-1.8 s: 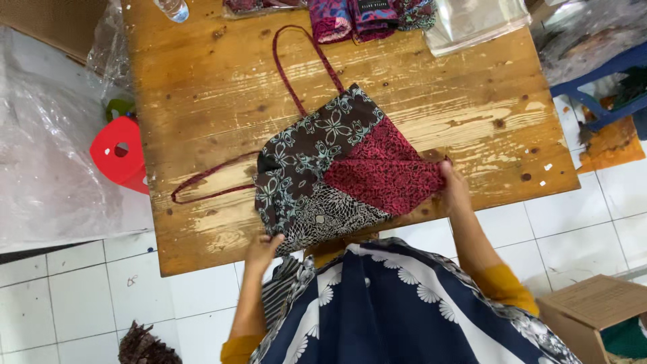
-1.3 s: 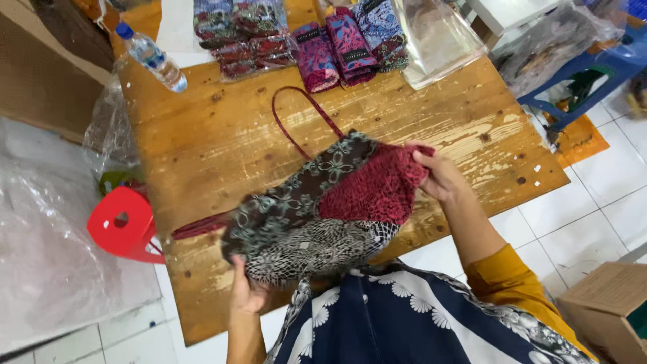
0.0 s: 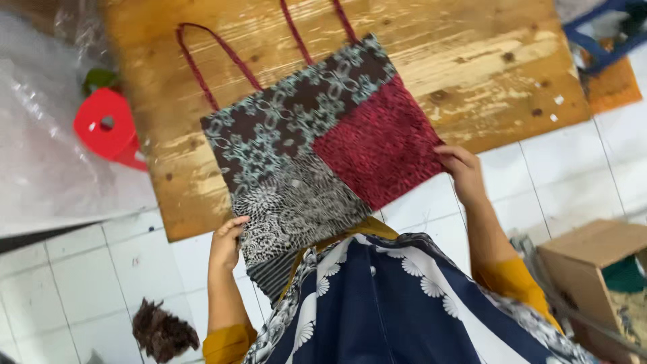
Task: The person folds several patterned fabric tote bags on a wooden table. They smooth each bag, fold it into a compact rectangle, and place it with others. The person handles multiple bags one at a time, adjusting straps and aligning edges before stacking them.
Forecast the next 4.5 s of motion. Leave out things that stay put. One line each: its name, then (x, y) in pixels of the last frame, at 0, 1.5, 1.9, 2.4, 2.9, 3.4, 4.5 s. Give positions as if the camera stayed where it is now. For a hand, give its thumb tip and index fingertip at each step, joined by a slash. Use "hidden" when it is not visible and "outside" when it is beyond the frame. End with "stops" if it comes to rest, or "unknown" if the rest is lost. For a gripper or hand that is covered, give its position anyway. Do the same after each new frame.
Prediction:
red, brown and black-white patchwork tote bag: (315, 154) (267, 132) (282, 131) (236, 61) (306, 151) (294, 132) (350, 94)
left hand: (245, 229)/(247, 215) (222, 178)/(206, 172) (220, 163)/(216, 152) (154, 211)/(159, 215) (215, 209)/(210, 204) (210, 105)/(205, 97) (314, 147)/(302, 127)
right hand: (444, 163)/(435, 150) (383, 105)/(396, 87) (385, 80)/(384, 71) (441, 64)/(441, 59) (381, 92)/(378, 85) (328, 38)/(326, 32) (377, 114)/(381, 93)

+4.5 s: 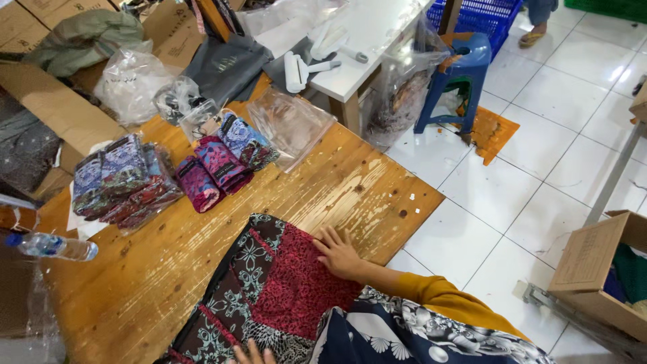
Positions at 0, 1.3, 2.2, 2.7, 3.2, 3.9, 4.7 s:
red, brown and black-white patchwork tote bag: (261, 298) (279, 277) (279, 277) (248, 278) (239, 318) (238, 328) outside
left hand: (270, 329)/(251, 319) (276, 329)/(260, 318) (284, 328)/(269, 318) outside (238, 361)/(218, 355) outside outside
right hand: (315, 260)/(310, 242) (304, 217)/(301, 204) (286, 189)/(282, 174) (289, 189)/(287, 178) (285, 290)/(273, 275) (275, 240)/(265, 223) (332, 256)/(332, 243)

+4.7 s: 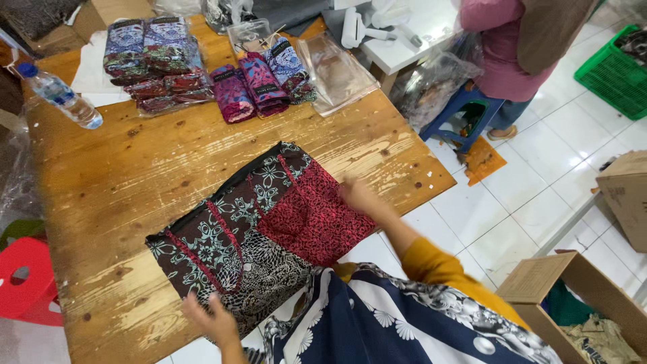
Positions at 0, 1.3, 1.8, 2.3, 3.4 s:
red, brown and black-white patchwork tote bag: (261, 233) (229, 237) (235, 210) (212, 173) (206, 164)
left hand: (215, 296)/(191, 296) (177, 332)/(172, 324) (171, 313)/(173, 315) (148, 272)/(147, 275) (142, 235)/(149, 240)
right hand: (344, 191)/(345, 182) (348, 172)/(345, 170) (309, 174)/(315, 175) (303, 147)/(305, 148) (308, 154)/(312, 153)

